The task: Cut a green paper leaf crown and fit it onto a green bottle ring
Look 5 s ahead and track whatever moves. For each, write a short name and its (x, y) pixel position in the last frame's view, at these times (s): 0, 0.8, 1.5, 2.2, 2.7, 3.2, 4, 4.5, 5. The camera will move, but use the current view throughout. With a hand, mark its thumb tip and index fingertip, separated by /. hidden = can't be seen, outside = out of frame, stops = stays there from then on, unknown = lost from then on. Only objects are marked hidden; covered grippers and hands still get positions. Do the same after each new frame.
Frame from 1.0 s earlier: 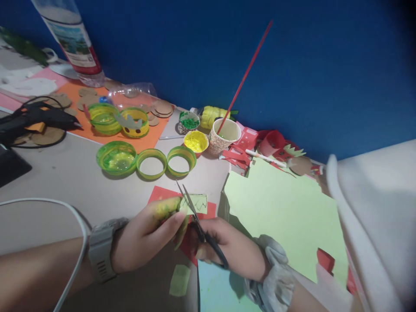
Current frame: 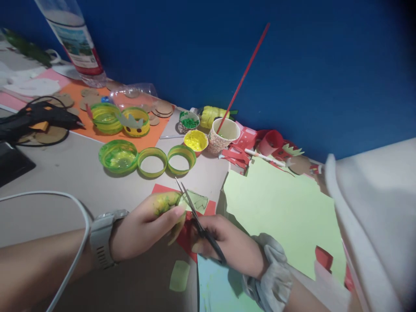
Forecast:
left hand: (185, 204)/(173, 234) (184, 199)/(174, 232) (183, 200)/(174, 232) (187, 201)/(184, 229) (190, 206)/(185, 233) (189, 205)/(180, 230) (188, 207)/(180, 230) (189, 208)/(182, 230) (183, 200)/(178, 216)
right hand: (187, 254)/(202, 248) (188, 244)/(201, 248) (187, 245)/(202, 247) (189, 245)/(204, 248) (190, 245)/(201, 246) (194, 246)/(202, 245) (195, 246)/(202, 245) (196, 244)/(194, 246) (192, 245)/(193, 246)

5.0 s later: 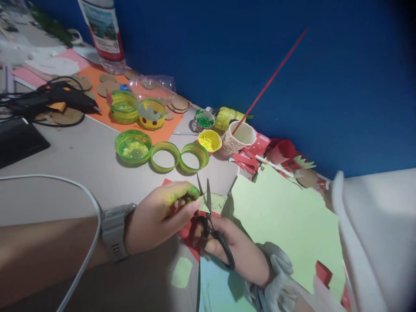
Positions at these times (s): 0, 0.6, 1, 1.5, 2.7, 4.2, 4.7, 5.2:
black-handled scissors: (209, 222) (208, 222) (208, 222) (208, 220) (208, 220) (206, 221) (267, 241) (257, 233)
left hand: (197, 199)/(191, 214) (196, 200)/(190, 215) (197, 202)/(191, 217) (196, 200)/(191, 214) (197, 203)/(191, 217) (195, 201)/(189, 218) (193, 198)/(191, 212) (203, 216)/(195, 232)
right hand: (207, 245)/(202, 246) (209, 248)/(203, 250) (210, 249)/(197, 252) (208, 247)/(199, 255) (207, 247)/(197, 255) (204, 250)/(197, 253) (215, 227)/(211, 220) (221, 219)/(216, 228)

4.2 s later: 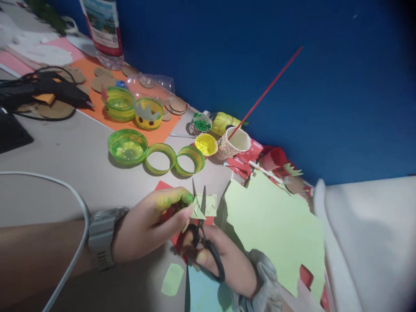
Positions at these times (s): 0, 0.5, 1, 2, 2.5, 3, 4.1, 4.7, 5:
black-handled scissors: (200, 226) (259, 248) (249, 240) (240, 229) (249, 220) (236, 214) (207, 240) stops
small green paper with drawn leaf crown: (204, 205) (204, 203) (206, 216) (201, 211) (206, 215) (198, 210) stops
tiny green paper scrap: hidden hidden hidden (196, 220) (216, 196) stops
left hand: (190, 206)/(183, 224) (188, 203)/(185, 217) (197, 221)/(189, 238) (191, 209)/(183, 229) (194, 214)/(186, 235) (194, 216)/(187, 233) (199, 217)/(187, 241) (202, 216)/(190, 239) (200, 216)/(192, 239)
right hand: (197, 257)/(189, 259) (209, 233)/(205, 225) (215, 225)/(209, 234) (211, 216)/(210, 225) (219, 217)/(212, 218) (230, 228)/(205, 224) (212, 279)/(186, 253) (210, 278)/(190, 252) (215, 275)/(188, 251)

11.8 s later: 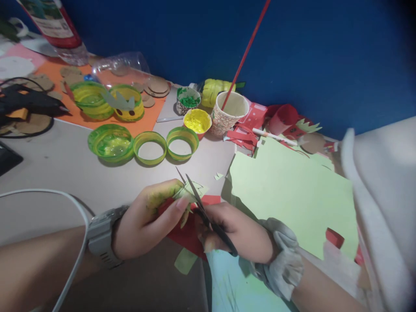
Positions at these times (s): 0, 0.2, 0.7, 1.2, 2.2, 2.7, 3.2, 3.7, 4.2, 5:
black-handled scissors: (204, 217) (205, 216) (205, 216) (204, 216) (203, 216) (203, 215) (202, 215) (203, 216) (235, 184) (245, 191)
small green paper with drawn leaf crown: (192, 192) (192, 191) (192, 192) (191, 192) (190, 193) (188, 194) (187, 194) (188, 194) (197, 198) (206, 192)
left hand: (189, 196)/(180, 222) (190, 197)/(182, 221) (190, 197)/(181, 223) (189, 196)/(179, 222) (188, 198)/(180, 223) (185, 198)/(179, 225) (186, 198)/(179, 225) (186, 196)/(178, 225) (192, 199)/(191, 223) (202, 203)/(195, 224)
right hand: (206, 253)/(203, 234) (207, 253)/(202, 233) (206, 253)/(202, 233) (206, 254)/(205, 234) (201, 253)/(202, 234) (197, 255)/(188, 230) (197, 252)/(181, 227) (195, 256)/(186, 228) (210, 201)/(208, 211) (214, 199)/(216, 203)

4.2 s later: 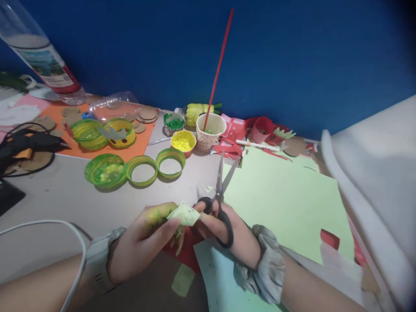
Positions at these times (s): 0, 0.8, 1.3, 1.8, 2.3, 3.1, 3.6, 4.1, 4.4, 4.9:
black-handled scissors: (218, 198) (230, 202) (227, 208) (223, 221) (222, 211) (224, 212) (226, 211) (200, 225) (198, 235) (197, 235)
small green paper with drawn leaf crown: (185, 214) (194, 207) (195, 208) (191, 222) (185, 211) (190, 217) (191, 225) (164, 200) (177, 204) (179, 210)
left hand: (179, 216)/(181, 240) (190, 218)/(186, 240) (189, 219)/(185, 237) (188, 224)/(197, 223) (184, 216)/(182, 234) (185, 216)/(182, 234) (186, 220)/(183, 238) (159, 200)/(165, 215) (169, 206)/(173, 225) (173, 207)/(170, 233)
right hand: (196, 216)/(198, 226) (202, 214)/(205, 217) (196, 223)/(207, 220) (198, 237)/(200, 237) (197, 228)/(203, 228) (197, 224)/(198, 225) (196, 225)/(201, 227) (202, 260)/(189, 246) (196, 282)/(194, 255) (197, 289)/(187, 252)

